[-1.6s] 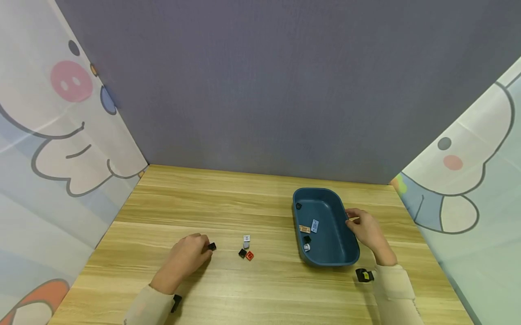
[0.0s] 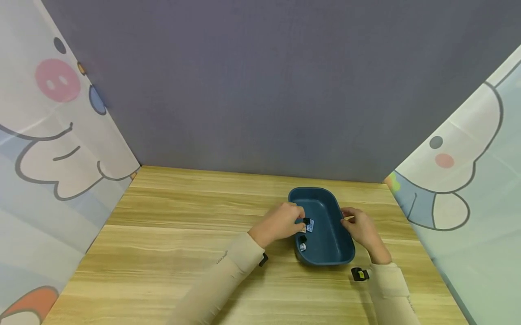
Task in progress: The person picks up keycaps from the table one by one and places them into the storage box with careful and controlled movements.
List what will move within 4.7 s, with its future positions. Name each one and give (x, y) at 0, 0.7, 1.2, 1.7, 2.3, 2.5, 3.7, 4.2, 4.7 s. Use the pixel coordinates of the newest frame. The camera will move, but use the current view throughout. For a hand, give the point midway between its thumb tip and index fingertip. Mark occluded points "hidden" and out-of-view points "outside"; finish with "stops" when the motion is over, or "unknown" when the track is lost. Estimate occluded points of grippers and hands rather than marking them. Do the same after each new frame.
black keycap: (306, 221) (318, 228) (313, 232) (309, 236) stops
white keycap: (242, 239) (242, 239) (242, 239) (242, 239) (242, 239) (242, 239) (244, 239) (243, 238) (254, 228)
left hand: (305, 227) (317, 232) (313, 232) (280, 231) (241, 237) (236, 240) (237, 245) (237, 245) (251, 234)

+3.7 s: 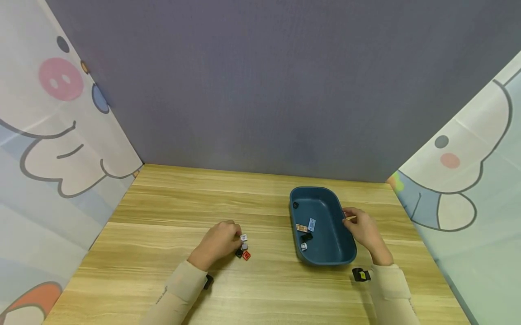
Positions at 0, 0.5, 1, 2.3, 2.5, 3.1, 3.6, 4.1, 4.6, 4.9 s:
white keycap: (244, 237) (243, 237) (255, 227) (321, 236) (322, 237) (313, 244) stops
left hand: (237, 244) (237, 243) (251, 232) (320, 241) (322, 242) (321, 242) (294, 234) (260, 237) (238, 250) (232, 257)

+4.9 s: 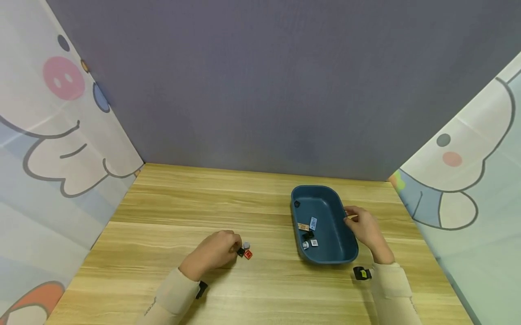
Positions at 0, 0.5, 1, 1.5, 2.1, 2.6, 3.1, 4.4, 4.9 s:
black keycap: (241, 252) (241, 252) (242, 249) (253, 234) (285, 213) (309, 208) (322, 204) (317, 216) (317, 216)
left hand: (234, 256) (235, 257) (236, 256) (248, 239) (283, 217) (309, 210) (322, 206) (284, 221) (259, 234)

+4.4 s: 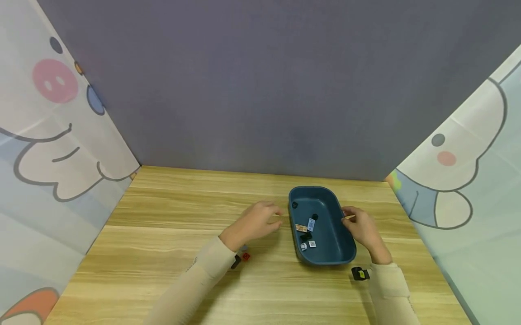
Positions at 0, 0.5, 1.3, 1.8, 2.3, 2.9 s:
gray keycap: (244, 248) (244, 248) (244, 248) (244, 248) (245, 245) (263, 226)
left hand: (282, 222) (258, 236) (238, 253) (239, 255) (241, 253) (262, 231)

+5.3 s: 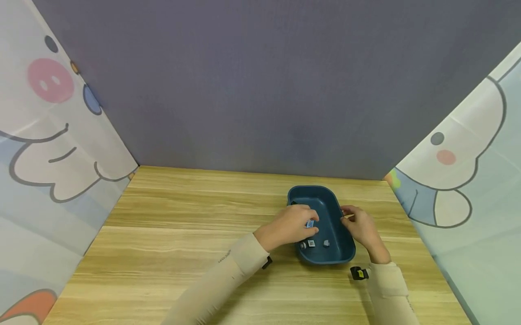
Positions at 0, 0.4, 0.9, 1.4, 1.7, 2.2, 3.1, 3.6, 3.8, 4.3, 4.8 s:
red keycap: hidden (246, 257) (246, 257) (246, 257) (246, 257) (245, 257) (261, 230) (289, 212) (301, 209) (310, 206) hidden
left hand: (320, 230) (297, 234) (264, 240) (244, 253) (243, 259) (242, 262) (257, 235) (288, 216) (299, 213) (310, 210) (309, 211)

